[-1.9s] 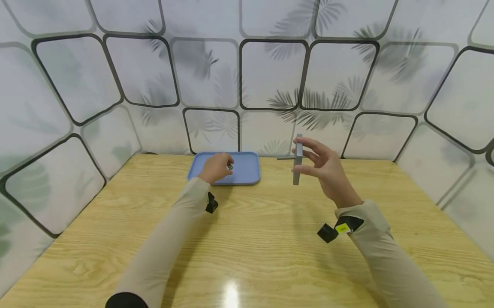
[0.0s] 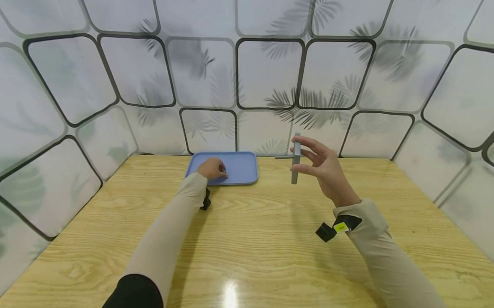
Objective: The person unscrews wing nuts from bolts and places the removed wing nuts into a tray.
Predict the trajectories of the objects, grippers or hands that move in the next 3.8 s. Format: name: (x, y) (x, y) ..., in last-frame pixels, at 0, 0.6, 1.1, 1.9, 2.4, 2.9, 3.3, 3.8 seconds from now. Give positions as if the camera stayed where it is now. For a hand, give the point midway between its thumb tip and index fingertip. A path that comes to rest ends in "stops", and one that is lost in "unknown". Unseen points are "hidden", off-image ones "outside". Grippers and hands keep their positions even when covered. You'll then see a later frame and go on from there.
gray square plate with holes and a bolt: (296, 159) (296, 159) (294, 163) (306, 169) (318, 169) (325, 184) (324, 190) (324, 192)
left hand: (227, 174) (228, 172) (231, 159) (243, 164) (241, 164) (239, 167) stops
right hand: (292, 152) (293, 152) (293, 149) (311, 153) (326, 155) (331, 170) (332, 177) (338, 184)

